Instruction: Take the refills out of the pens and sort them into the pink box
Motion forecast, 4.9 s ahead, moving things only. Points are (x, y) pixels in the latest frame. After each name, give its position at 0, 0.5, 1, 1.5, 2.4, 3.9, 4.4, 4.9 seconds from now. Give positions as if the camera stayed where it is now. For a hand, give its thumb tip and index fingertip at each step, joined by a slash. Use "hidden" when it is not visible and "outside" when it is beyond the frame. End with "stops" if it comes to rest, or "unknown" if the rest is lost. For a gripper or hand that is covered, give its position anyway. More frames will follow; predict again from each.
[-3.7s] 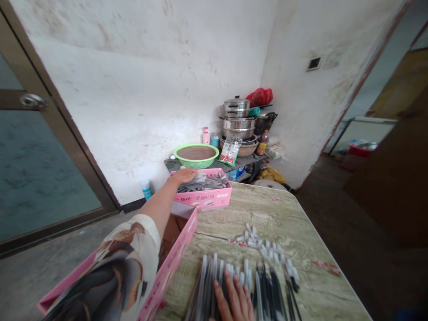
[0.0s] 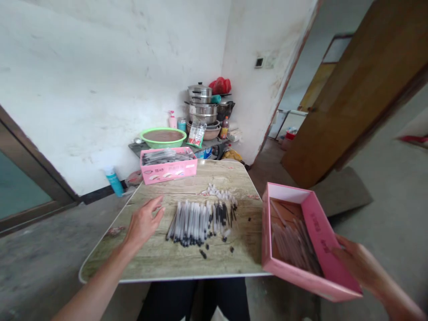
pink cardboard box with brown bottom: (298, 239) (279, 231) (267, 227) stops
row of translucent pens: (190, 222) (190, 222) (190, 222) (192, 222) (192, 221) (165, 218) stops
left hand: (164, 208)/(165, 196) (163, 220)/(165, 210) (175, 221)/(174, 209) (184, 222)/(178, 205) (185, 221)/(178, 205) (206, 262)/(211, 241) (212, 233)/(220, 229) (208, 210)/(210, 204)
right hand: (330, 246)/(323, 247) (304, 234)/(297, 230) (265, 220)/(264, 206) (219, 223)/(216, 219) (210, 221)/(208, 217) (233, 261)/(226, 247) (228, 235)/(222, 225) (214, 229)/(209, 219)

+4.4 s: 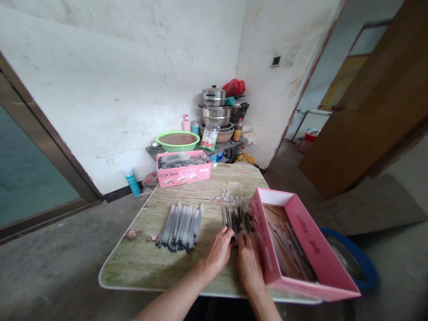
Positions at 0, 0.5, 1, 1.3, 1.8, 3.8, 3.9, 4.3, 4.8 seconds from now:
pink cardboard box with brown bottom: (291, 243) (291, 243) (291, 243) (291, 243) (291, 243) (285, 240) (286, 241) (280, 240) (280, 240)
pile of black refills and pen parts: (239, 221) (238, 218) (241, 218) (242, 216) (244, 218) (236, 229) (236, 229) (234, 229) (234, 221)
single translucent pen: (224, 218) (224, 216) (211, 237) (211, 231) stops
left hand: (228, 246)/(236, 242) (223, 219)/(225, 212) (215, 227)/(218, 218) (227, 206)/(225, 191) (247, 211)/(247, 199) (246, 235)/(250, 231) (243, 233)/(246, 227) (199, 225)/(204, 213) (190, 224)/(196, 214)
right hand: (245, 249)/(238, 237) (230, 241)/(224, 229) (234, 233)/(229, 227) (233, 235)/(230, 227) (232, 237)/(228, 226) (314, 245)/(308, 241) (315, 244)/(310, 240) (254, 260)/(251, 235) (228, 226)/(233, 215)

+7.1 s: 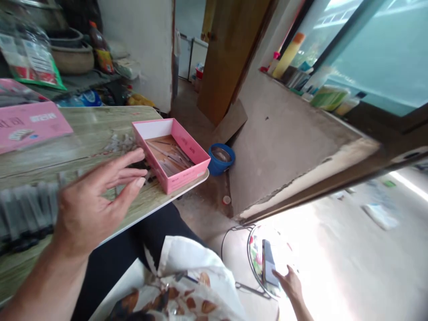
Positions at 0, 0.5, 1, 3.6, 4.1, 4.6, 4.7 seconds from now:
smartphone: (270, 263) hidden hidden (67, 228) (70, 227) (68, 232) (68, 234)
left hand: (143, 180)/(142, 153) (147, 192)/(144, 163) (125, 210)/(132, 188) (12, 245)/(86, 211) (14, 247)/(87, 210) (11, 249)/(86, 214) (12, 249)/(86, 214)

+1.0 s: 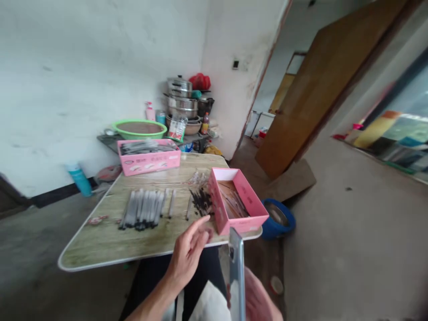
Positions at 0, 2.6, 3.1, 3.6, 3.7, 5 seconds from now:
left hand: (207, 233)/(210, 218) (156, 225)/(186, 222) (154, 227)/(186, 222) (154, 227)/(185, 224) (154, 228)/(185, 225) (158, 228)/(187, 222)

